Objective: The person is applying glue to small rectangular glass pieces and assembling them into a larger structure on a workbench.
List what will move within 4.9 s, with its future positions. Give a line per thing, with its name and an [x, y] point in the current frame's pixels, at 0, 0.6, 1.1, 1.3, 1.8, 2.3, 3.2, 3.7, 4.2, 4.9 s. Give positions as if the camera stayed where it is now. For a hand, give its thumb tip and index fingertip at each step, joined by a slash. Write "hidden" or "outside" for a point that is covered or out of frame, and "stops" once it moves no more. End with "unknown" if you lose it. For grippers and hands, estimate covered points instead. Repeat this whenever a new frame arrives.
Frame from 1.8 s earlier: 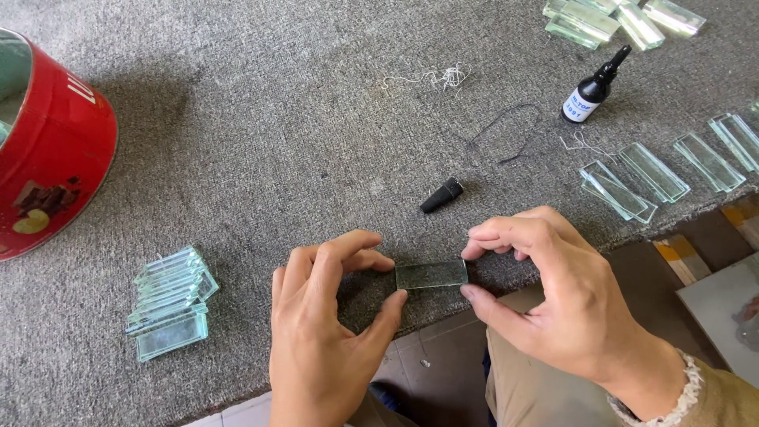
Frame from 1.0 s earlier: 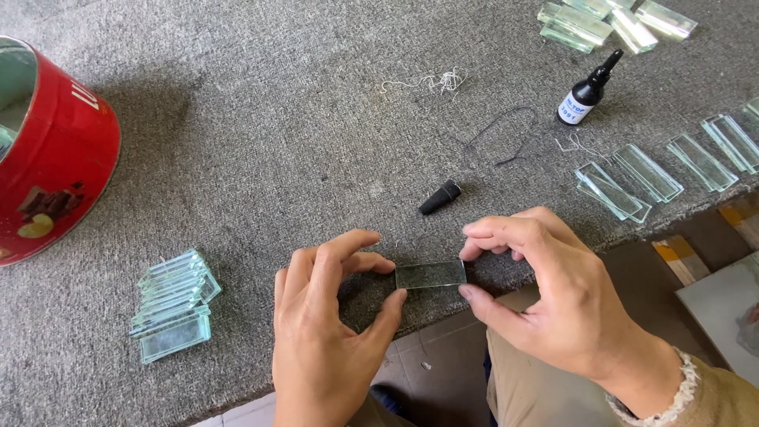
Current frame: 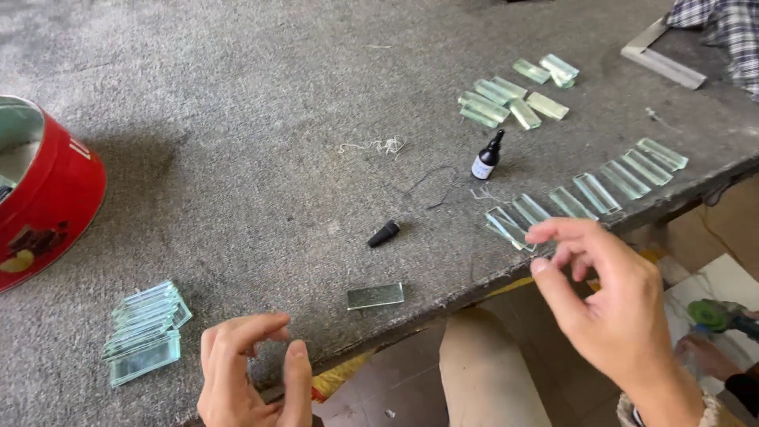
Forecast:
black glue bottle: [487, 159] [487, 159] [487, 159] [489, 155] [510, 246] [504, 250] [515, 254] [514, 253] [506, 247] [511, 254]
rectangular glass piece: [508, 228] [494, 247] [462, 271] stops
left hand: [293, 338]/[288, 320] [427, 339]/[435, 325] [325, 345]/[330, 334] [300, 347]/[305, 335] [274, 331]/[284, 320] [279, 330]/[288, 319] [274, 337]/[291, 320] [270, 341]/[291, 321] stops
right hand: [544, 263]/[535, 239] [494, 259]/[506, 243] [478, 188]/[491, 159] [474, 176]/[494, 161] [522, 267]/[520, 240] [516, 264]/[508, 237] [525, 264]/[518, 240] [525, 263]/[519, 237] [518, 260]/[515, 235] [522, 262]/[520, 239]

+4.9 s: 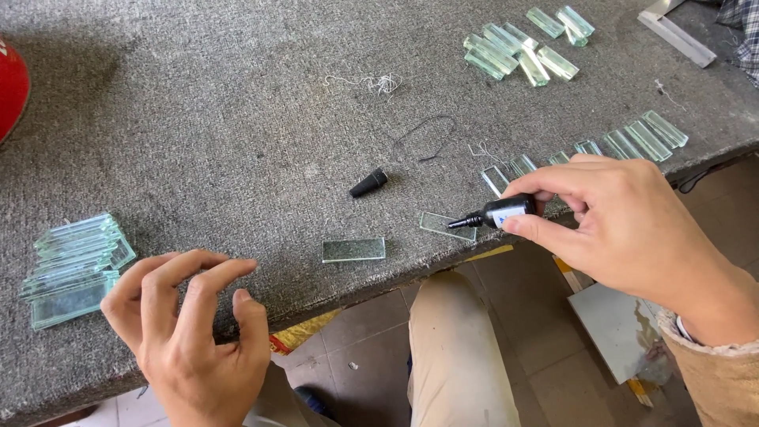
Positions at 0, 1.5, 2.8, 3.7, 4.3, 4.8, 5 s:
black glue bottle: [503, 212] [511, 214] [474, 112] [468, 122] stops
right hand: [511, 223]/[511, 199] [521, 224]/[521, 197] [469, 137]/[469, 120] [650, 223]/[619, 223] [533, 216]/[539, 191] [497, 205]/[502, 189] [495, 201]/[502, 187]

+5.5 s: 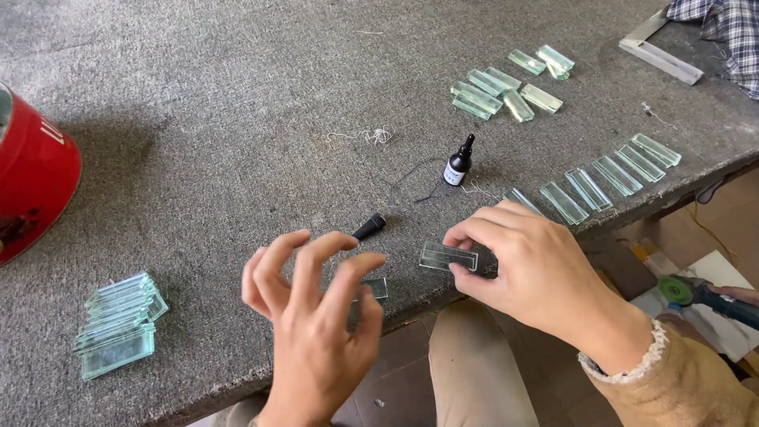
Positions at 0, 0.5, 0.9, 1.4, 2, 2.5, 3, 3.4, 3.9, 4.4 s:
rectangular glass piece: [446, 262] [446, 262] [446, 262] [446, 262] [448, 261] [430, 257] stops
rectangular glass piece: [449, 255] [449, 255] [449, 255] [451, 255] [453, 255] [433, 252] stops
left hand: [360, 287]/[379, 266] [390, 268]/[406, 263] [383, 272]/[405, 261] [422, 265]/[435, 232] [429, 263]/[430, 247] [406, 264]/[402, 247] [409, 266]/[404, 244] [410, 270]/[416, 231] [409, 265]/[408, 256] [412, 262]/[409, 267]
right hand: [454, 264]/[453, 248] [453, 264]/[451, 248] [453, 263]/[451, 247] [480, 273]/[479, 242] [476, 267]/[482, 251] [456, 261]/[460, 244] [458, 258]/[455, 235] [457, 253]/[457, 246] [455, 254]/[455, 250] [453, 253]/[455, 254]

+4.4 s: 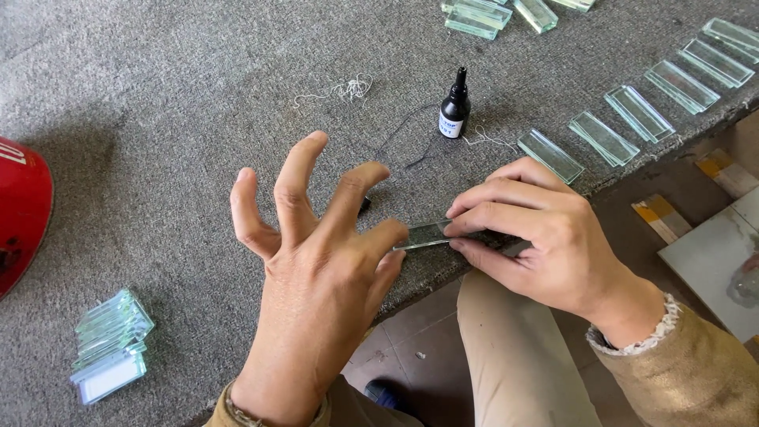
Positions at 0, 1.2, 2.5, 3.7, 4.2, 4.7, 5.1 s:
left hand: [397, 251]/[391, 262] [404, 245]/[392, 264] [408, 251]/[399, 261] [394, 259]/[392, 247] [386, 275]/[391, 196] [373, 259]/[373, 251] [375, 252]/[385, 263]
right hand: [448, 234]/[451, 235] [449, 237]/[451, 237] [449, 243]/[452, 240] [458, 243]/[465, 209] [473, 245]/[470, 207] [486, 242]/[481, 227] [484, 235]/[478, 231]

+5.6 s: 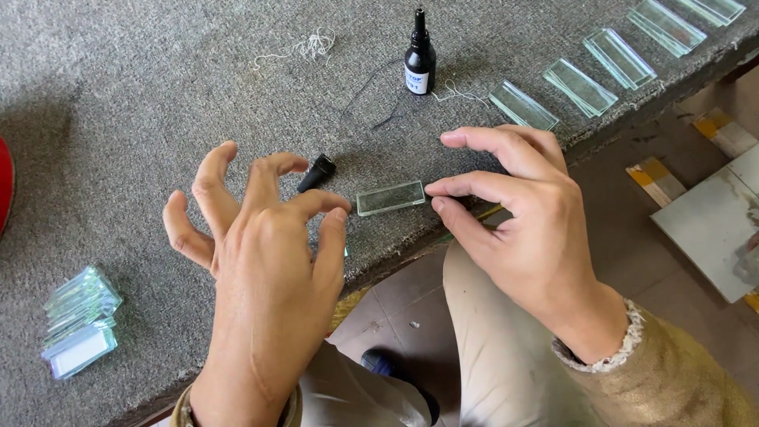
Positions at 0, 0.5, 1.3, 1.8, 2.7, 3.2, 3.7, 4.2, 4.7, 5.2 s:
black glue bottle: [419, 62] [419, 62] [419, 62] [419, 62] [419, 62] [419, 62] [419, 62] [436, 43] [489, 104] [485, 107]
rectangular glass piece: [523, 107] [523, 107] [523, 107] [523, 107] [442, 135] [431, 140] stops
rectangular glass piece: [527, 104] [527, 104] [527, 104] [527, 104] [441, 130] [441, 125] [460, 103] [446, 106] stops
left hand: [333, 211]/[350, 225] [339, 211]/[358, 231] [222, 277]/[218, 245] [219, 297]/[189, 277] [227, 303]/[202, 275] [231, 305]/[202, 273] [230, 299]/[206, 272] [231, 299]/[204, 266] [229, 297]/[208, 269] [231, 297]/[209, 270]
right hand: [441, 187]/[431, 188] [438, 189]/[430, 188] [465, 196]/[457, 175] [574, 156]/[568, 119] [444, 144]/[447, 132] [445, 142]/[443, 124] [467, 114]/[466, 95] [420, 76]/[437, 49] [488, 130]/[481, 94] [483, 130]/[474, 91]

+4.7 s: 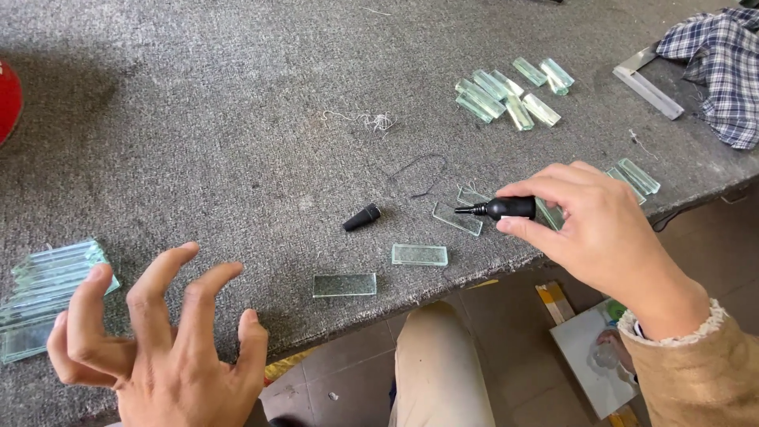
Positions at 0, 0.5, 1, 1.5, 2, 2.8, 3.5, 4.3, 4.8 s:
black glue bottle: [506, 209] [505, 210] [499, 209] [512, 218] [500, 209] [509, 214] [507, 202] [490, 194] [499, 197]
right hand: [504, 226]/[500, 200] [502, 226]/[499, 197] [495, 225]/[493, 194] [509, 232]/[507, 201] [497, 230]/[506, 203] [504, 232]/[512, 210] [505, 219]/[499, 192] [495, 213]/[481, 186] [499, 217]/[489, 189]

